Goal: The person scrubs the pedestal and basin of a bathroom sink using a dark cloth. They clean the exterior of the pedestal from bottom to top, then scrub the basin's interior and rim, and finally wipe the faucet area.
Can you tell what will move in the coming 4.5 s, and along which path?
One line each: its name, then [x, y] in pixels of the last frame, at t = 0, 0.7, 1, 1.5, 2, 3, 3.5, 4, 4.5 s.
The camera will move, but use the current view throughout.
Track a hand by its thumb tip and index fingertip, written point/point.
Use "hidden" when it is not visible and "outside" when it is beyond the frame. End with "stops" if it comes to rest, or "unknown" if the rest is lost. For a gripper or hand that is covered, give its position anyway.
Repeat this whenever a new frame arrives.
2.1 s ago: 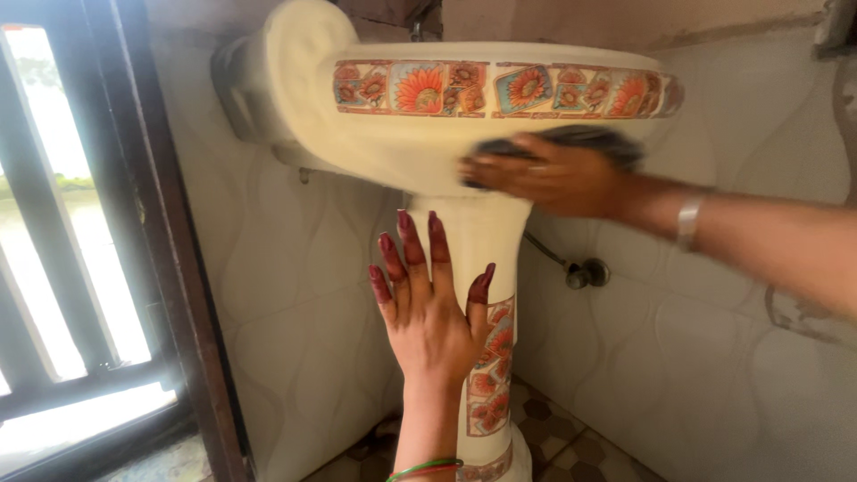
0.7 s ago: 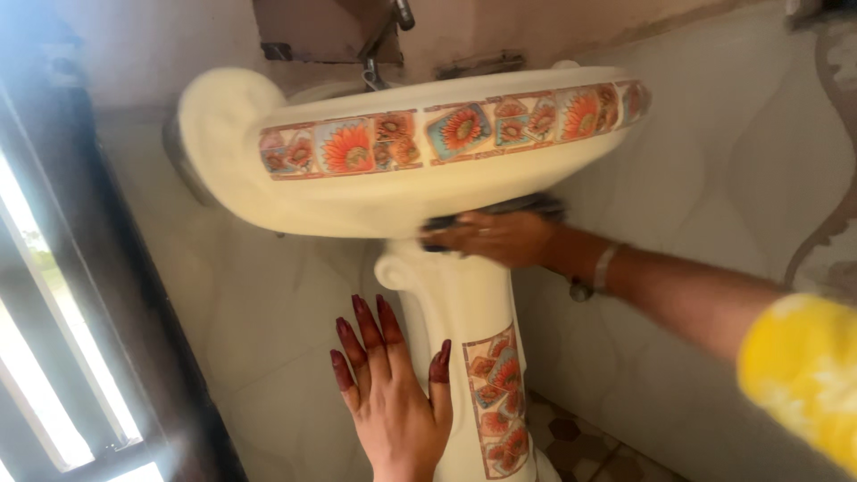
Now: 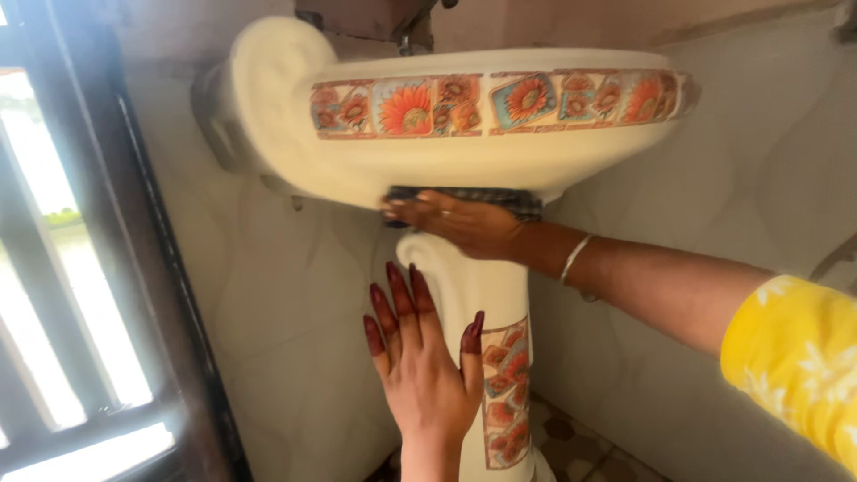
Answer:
dark checkered cloth: [466, 201] [505, 176] [551, 193] [554, 154] [590, 182] [602, 160] [498, 202] [620, 135] [665, 152]
left hand: [471, 323]/[409, 274] [475, 316]/[413, 269] [484, 321]/[422, 269] [474, 332]/[419, 283] [479, 330]/[423, 279] [479, 319]/[422, 269] [478, 324]/[420, 274] [489, 326]/[433, 276] [496, 324]/[444, 268]
right hand: [439, 216]/[392, 211] [465, 199]/[419, 191] [517, 216]/[481, 215] [498, 187]/[457, 180] [547, 200]/[505, 205] [559, 187]/[506, 187] [471, 216]/[425, 211] [570, 175]/[519, 183] [618, 188]/[574, 205]

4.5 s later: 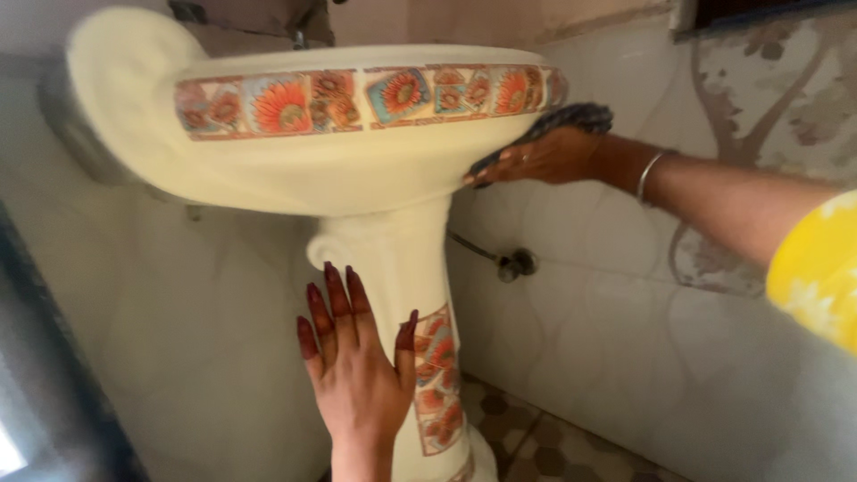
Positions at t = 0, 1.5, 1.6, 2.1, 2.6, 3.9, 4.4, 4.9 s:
dark checkered cloth: [546, 130] [431, 185] [472, 171] [412, 151] [492, 149] [400, 157] [464, 138] [423, 171]
left hand: [405, 321]/[344, 273] [358, 319]/[280, 277] [355, 319]/[275, 279] [355, 310]/[269, 272] [336, 290]/[245, 250] [306, 239]/[206, 200] [304, 251]/[215, 214] [318, 258]/[234, 221]
right hand: [511, 167]/[473, 188] [403, 212]/[357, 213] [446, 201]/[401, 207] [379, 179]/[319, 181] [461, 177]/[409, 191] [377, 183]/[317, 182] [429, 174]/[379, 171] [401, 207]/[355, 201]

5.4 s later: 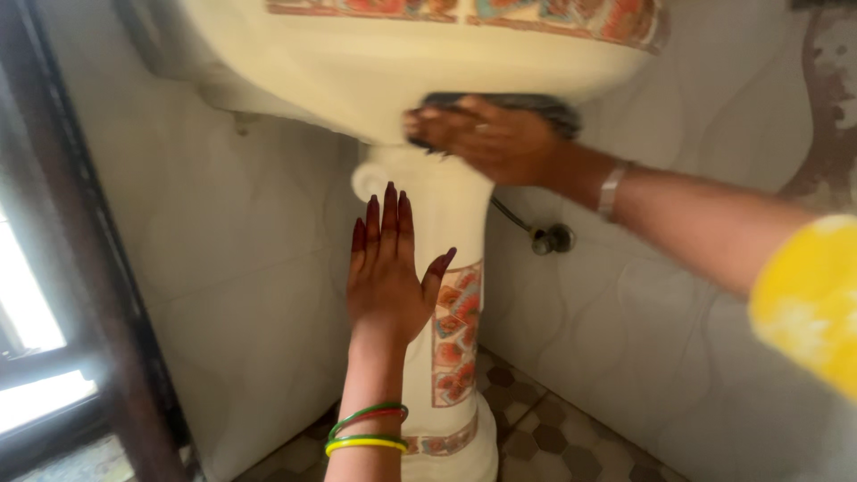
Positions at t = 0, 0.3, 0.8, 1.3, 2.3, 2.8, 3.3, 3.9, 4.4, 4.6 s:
dark checkered cloth: [498, 110] [505, 132] [478, 161] [463, 262] outside outside outside outside outside outside
left hand: [447, 251]/[396, 194] [456, 266]/[412, 207] [451, 298]/[419, 248] [477, 282]/[452, 248] outside outside outside outside outside outside
right hand: [457, 130]/[409, 122] [477, 165]/[431, 158] [447, 195]/[417, 178] [471, 235]/[461, 222] outside outside outside outside outside outside

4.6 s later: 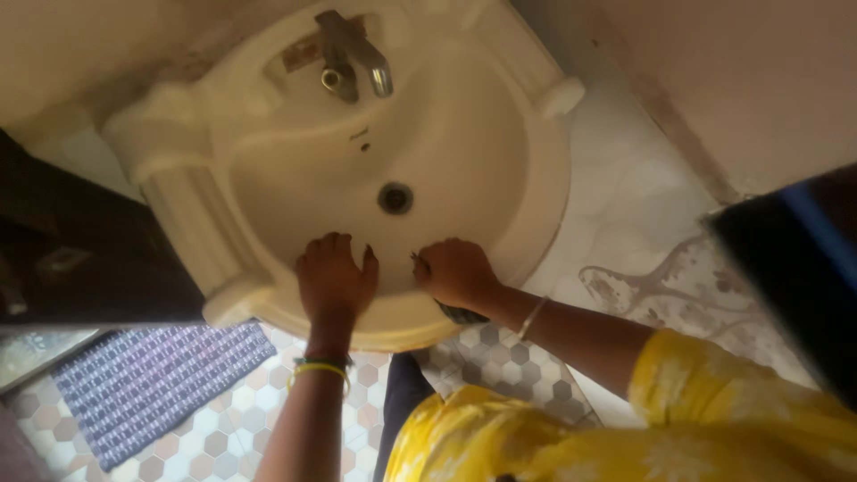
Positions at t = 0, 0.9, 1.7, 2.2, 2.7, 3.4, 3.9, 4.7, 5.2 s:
dark checkered cloth: [458, 308] [453, 228] [464, 216] [522, 147] [476, 257] [405, 306] [378, 306] [395, 303] [392, 289]
left hand: [369, 251]/[347, 241] [378, 263]/[350, 239] [368, 265]/[343, 242] [368, 262]/[335, 237] [361, 256]/[333, 230] [336, 257]/[310, 233] [332, 259]/[307, 238] [331, 267]/[310, 245] [339, 256]/[319, 236]
right hand: [417, 265]/[431, 272] [425, 192]/[412, 217] [459, 178]/[440, 207] [503, 142]/[487, 125] [462, 277]/[448, 275] [406, 319]/[363, 290] [368, 328]/[335, 285] [401, 299]/[379, 275] [423, 288]/[410, 269]

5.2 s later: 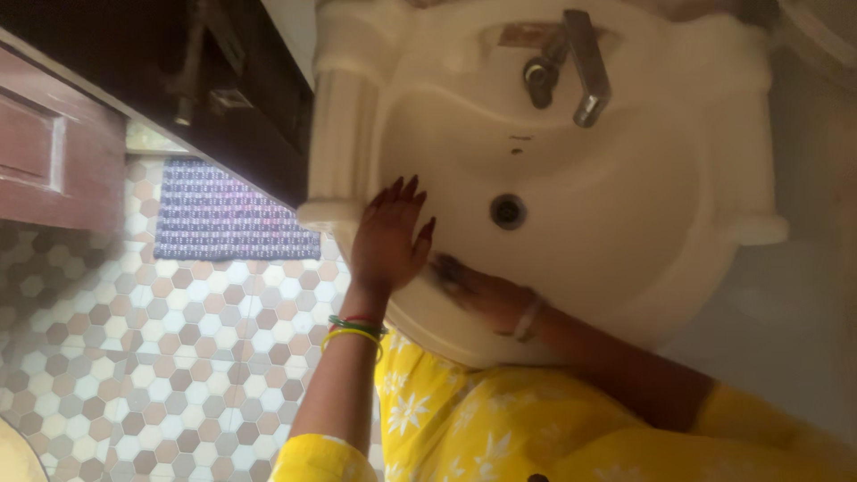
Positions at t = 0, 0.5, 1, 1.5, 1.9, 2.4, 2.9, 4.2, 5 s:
dark checkered cloth: [453, 277] [645, 258] [582, 272] [502, 298] [583, 283] [643, 250] [581, 282] [641, 262] [736, 165]
left hand: [429, 223]/[423, 193] [422, 219]/[423, 195] [421, 220]/[422, 202] [419, 220]/[422, 205] [419, 217]/[420, 212] [417, 220]/[418, 217] [417, 213]/[419, 206] [416, 209]/[416, 202] [421, 215]/[414, 192]
right hand: [482, 297]/[479, 269] [570, 263]/[573, 240] [545, 285]/[544, 267] [496, 303]/[493, 291] [552, 268]/[553, 262] [609, 246]/[613, 236] [565, 283]/[562, 276] [638, 275]/[635, 248] [694, 192]/[714, 151]

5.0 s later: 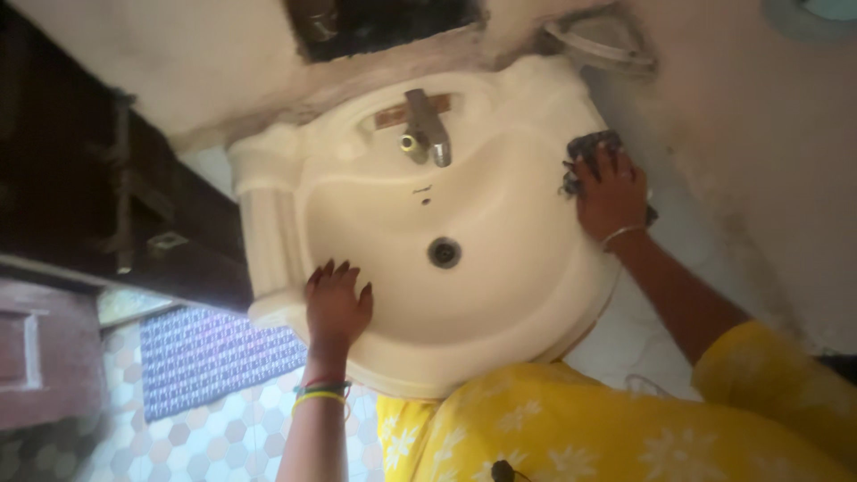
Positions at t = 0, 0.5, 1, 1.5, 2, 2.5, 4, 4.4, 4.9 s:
dark checkered cloth: [600, 163] [606, 167] [583, 137] [573, 129] [514, 314] [493, 332] [385, 336] [495, 304] [458, 126]
left hand: [367, 287]/[356, 270] [367, 289]/[360, 274] [364, 291]/[361, 280] [363, 288]/[363, 285] [365, 290]/[365, 288] [349, 290]/[318, 262] [305, 250]/[276, 236] [305, 251]/[268, 232] [305, 261]/[274, 236]
right hand: [581, 193]/[579, 158] [592, 200]/[589, 165] [572, 161]/[558, 134] [559, 154]/[552, 125] [501, 327]/[480, 322] [504, 354]/[468, 335] [414, 351]/[371, 338] [490, 301]/[469, 303] [466, 143]/[449, 124]

